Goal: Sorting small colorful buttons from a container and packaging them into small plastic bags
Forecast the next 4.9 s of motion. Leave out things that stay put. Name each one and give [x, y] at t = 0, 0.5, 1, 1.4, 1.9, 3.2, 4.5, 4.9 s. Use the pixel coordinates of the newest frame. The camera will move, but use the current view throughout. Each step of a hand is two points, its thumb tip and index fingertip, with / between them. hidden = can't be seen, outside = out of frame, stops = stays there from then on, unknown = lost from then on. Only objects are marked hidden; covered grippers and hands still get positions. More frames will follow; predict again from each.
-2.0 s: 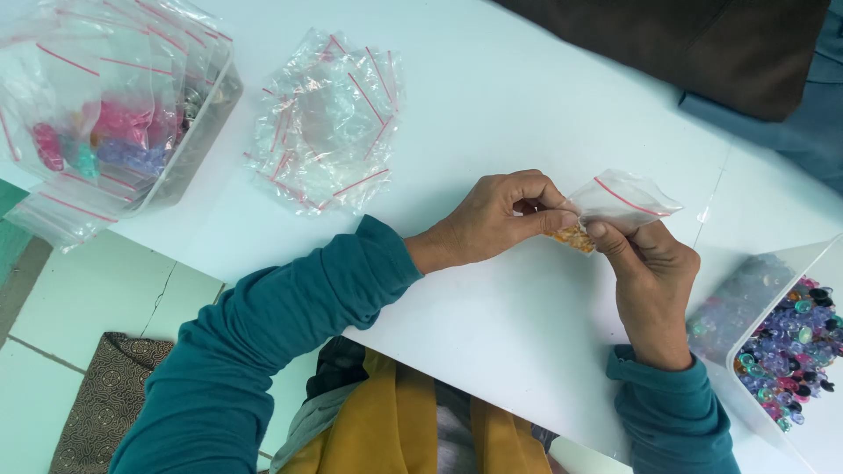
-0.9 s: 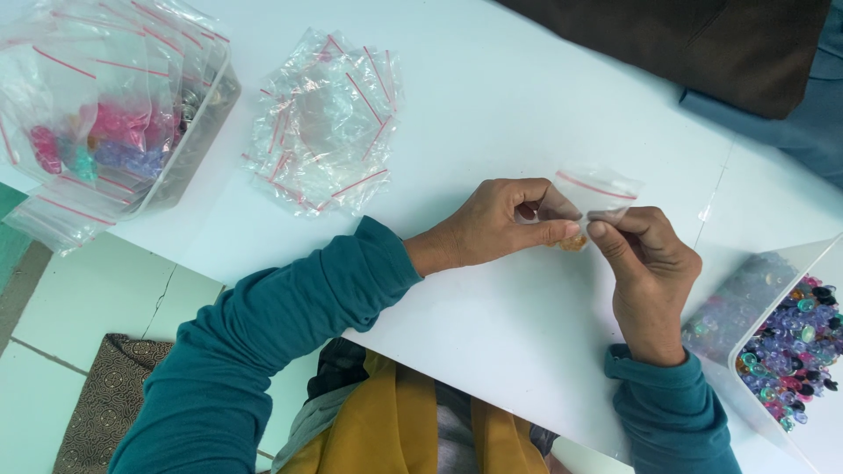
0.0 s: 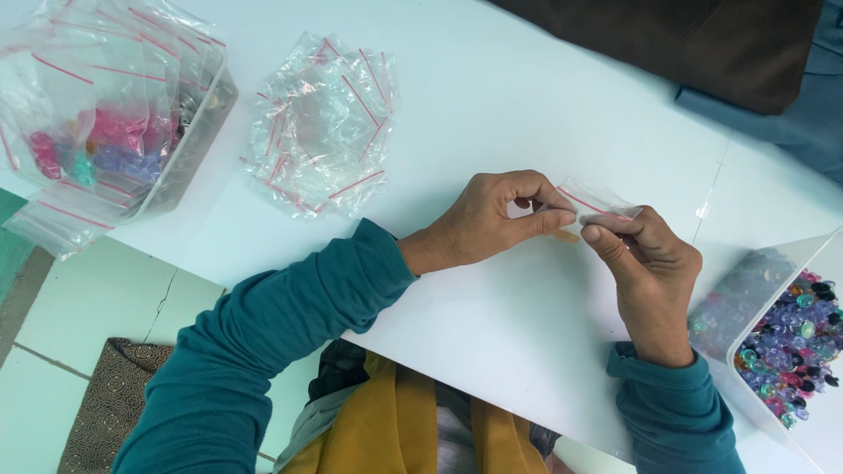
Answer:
small zip bag of orange buttons: [585, 215] [578, 227] [564, 226] [538, 140] outside [69, 121] stops
left hand: [567, 217]/[567, 215] [576, 236]/[578, 217] [557, 181]/[560, 181] [512, 115]/[518, 118] [40, 150]/[58, 85] [261, 157]/[195, 91] [742, 337]/[725, 309] [762, 337]/[755, 325]
right hand: [588, 229]/[591, 225] [607, 226]/[609, 226] [628, 225]/[632, 219] [609, 102]/[614, 102] outside [687, 147]/[694, 122] [734, 425]/[769, 340] [807, 380]/[822, 333]

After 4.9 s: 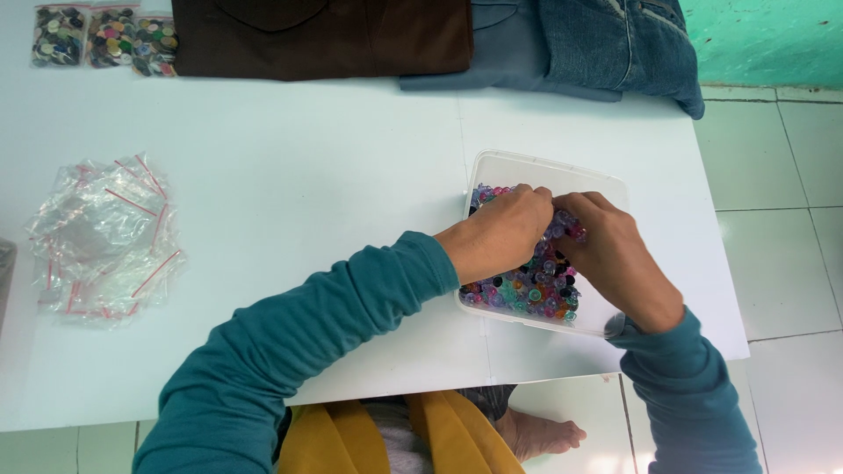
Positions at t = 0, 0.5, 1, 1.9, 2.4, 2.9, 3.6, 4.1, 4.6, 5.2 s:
silver metal button: hidden hidden hidden hidden hidden [477, 218] [320, 223] hidden hidden [320, 220]
silver metal button: hidden hidden hidden hidden hidden [530, 238] [345, 230] [340, 218] stops
left hand: [535, 226]/[529, 220] [517, 221]/[503, 227] [518, 210]/[515, 213] [519, 206]/[512, 214] [526, 211]/[509, 209] [470, 220]/[466, 223] [313, 216]/[304, 229] [312, 215]/[313, 213] [394, 226]/[397, 221] [496, 237]/[500, 246]
right hand: [558, 242]/[550, 203] [546, 271]/[541, 212] [557, 219]/[549, 198] [545, 240]/[533, 228] [546, 222]/[540, 213] [534, 237]/[506, 223] [334, 236]/[322, 229] [336, 232]/[324, 226] [429, 255]/[418, 247] [540, 255]/[521, 241]

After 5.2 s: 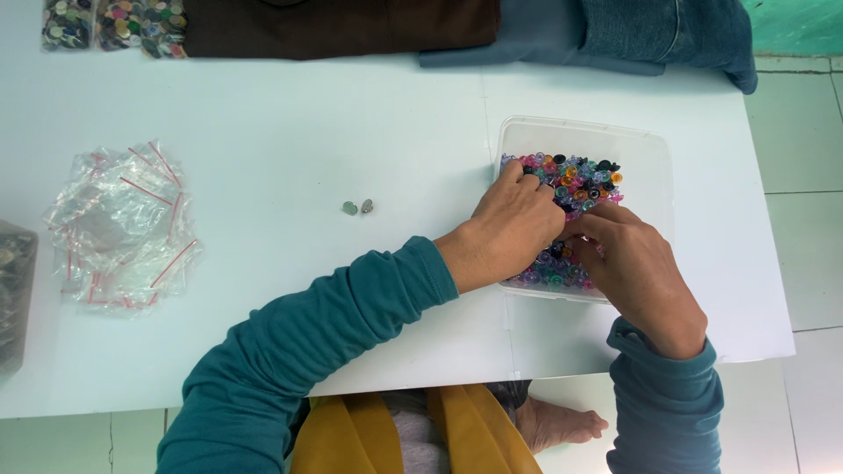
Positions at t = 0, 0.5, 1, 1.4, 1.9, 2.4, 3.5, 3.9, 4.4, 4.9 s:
silver metal button: hidden hidden hidden [489, 221] [345, 237] stops
silver metal button: hidden hidden [545, 231] [517, 223] [372, 239] [370, 232] stops
silver metal button: hidden hidden hidden hidden hidden hidden hidden hidden [513, 224] [355, 265]
silver metal button: hidden hidden hidden hidden hidden hidden hidden hidden [567, 218] [379, 268]
left hand: [535, 226]/[538, 235] [534, 223]/[531, 218] [548, 218]/[535, 228] [476, 221]/[471, 224] [325, 235]/[320, 253] [333, 239]/[326, 255] [507, 238]/[520, 230] [509, 226]/[521, 228] [498, 220]/[484, 227] [327, 266]/[334, 273]
right hand: [584, 245]/[563, 230] [561, 255]/[553, 235] [554, 242]/[551, 240] [522, 232]/[523, 217] [369, 242]/[372, 237] [366, 234]/[371, 226] [585, 247]/[582, 234] [585, 239]/[579, 235] [565, 230]/[557, 202] [378, 272]/[361, 268]

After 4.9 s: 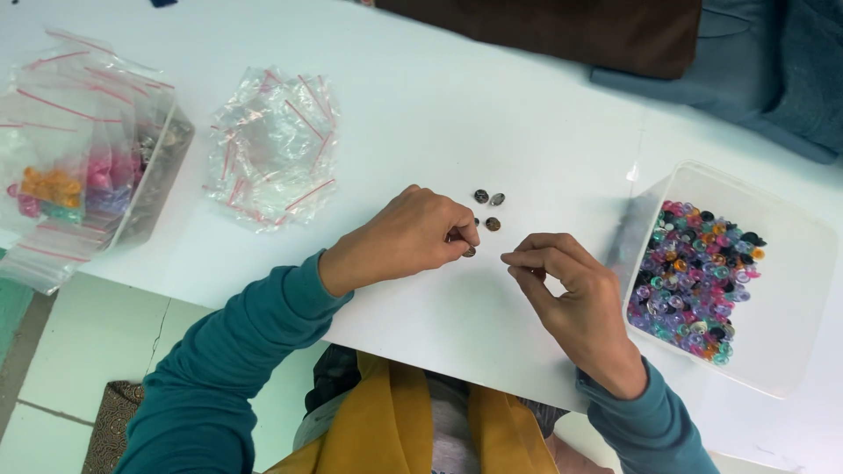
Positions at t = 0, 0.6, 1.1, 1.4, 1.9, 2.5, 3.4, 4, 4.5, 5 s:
silver metal button: [507, 262] [483, 252] [484, 247] [484, 247] [484, 247] [484, 247] [484, 247] [484, 247] hidden hidden
silver metal button: hidden hidden hidden hidden hidden hidden [497, 262] [457, 271] hidden hidden
silver metal button: hidden hidden hidden hidden [707, 326] [729, 320] [551, 304] [473, 272] [497, 269] hidden
left hand: [461, 244]/[464, 252] [459, 239]/[461, 244] [480, 232]/[482, 233] [632, 283]/[641, 280] [653, 284]/[651, 304] [638, 281]/[643, 303] [491, 267]/[493, 255] [455, 282]/[454, 263] [522, 278]/[518, 259] [635, 276]/[635, 314]
right hand: [518, 267]/[508, 258] [487, 259]/[476, 246] [515, 275]/[504, 257] [675, 314]/[668, 297] [705, 333]/[693, 313] [729, 327]/[725, 318] [558, 318]/[554, 315] [483, 278]/[476, 276] [566, 316]/[561, 296] [757, 341]/[724, 318]

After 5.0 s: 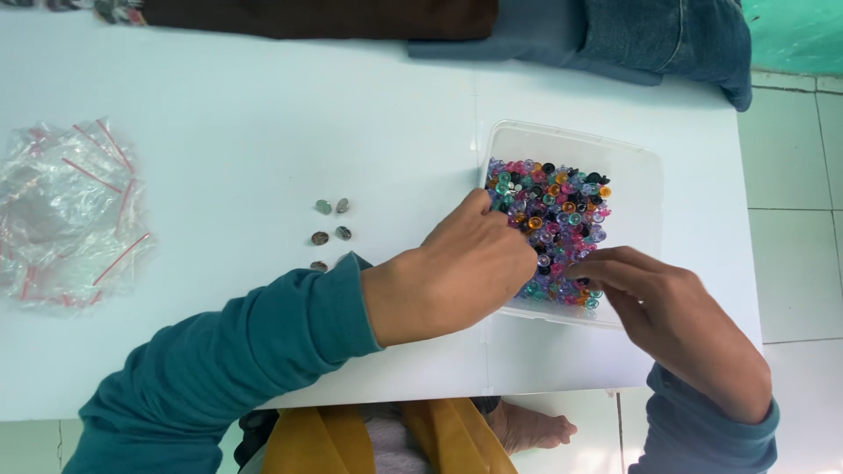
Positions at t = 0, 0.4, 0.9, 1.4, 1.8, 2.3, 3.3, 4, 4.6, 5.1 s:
left hand: [480, 253]/[482, 294] [491, 260]/[496, 280] [497, 229]/[499, 244] [504, 236]/[499, 252] [503, 214]/[495, 225] [492, 196]/[487, 206] [477, 192]/[478, 221] [485, 195]/[481, 212] [491, 189]/[483, 211] [531, 204]/[527, 203]
right hand: [602, 285]/[571, 271] [593, 267]/[541, 240] [607, 293]/[555, 289] [573, 267]/[512, 261] [598, 283]/[555, 280] [575, 282]/[537, 273] [629, 266]/[583, 234] [564, 221]/[551, 192] [551, 239]/[543, 228] [551, 220]/[537, 213]

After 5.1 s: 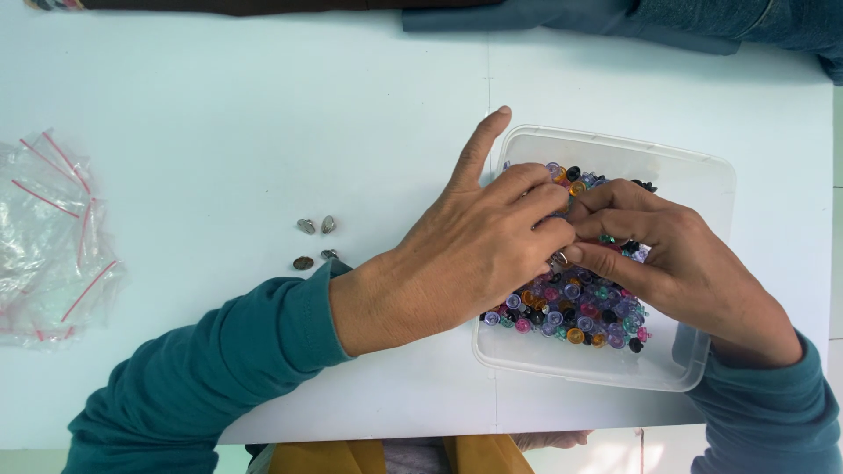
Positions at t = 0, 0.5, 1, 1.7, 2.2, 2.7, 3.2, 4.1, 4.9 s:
silver metal button: [560, 258] [568, 240] [569, 235] [568, 235] [569, 231] [572, 220] [572, 223] [568, 225] [566, 224]
left hand: [549, 239]/[542, 242] [563, 231]/[550, 238] [564, 238]/[544, 238] [565, 239]/[543, 236] [568, 237]/[547, 232] [562, 227]/[550, 218] [560, 228]/[544, 220] [558, 228]/[544, 225] [556, 231]/[540, 227]
right hand: [574, 257]/[557, 242] [622, 299]/[585, 291] [599, 304]/[564, 287] [634, 284]/[580, 230] [643, 360]/[554, 315] [627, 305]/[545, 263] [603, 270]/[536, 240] [597, 271]/[530, 248] [548, 239]/[559, 254]

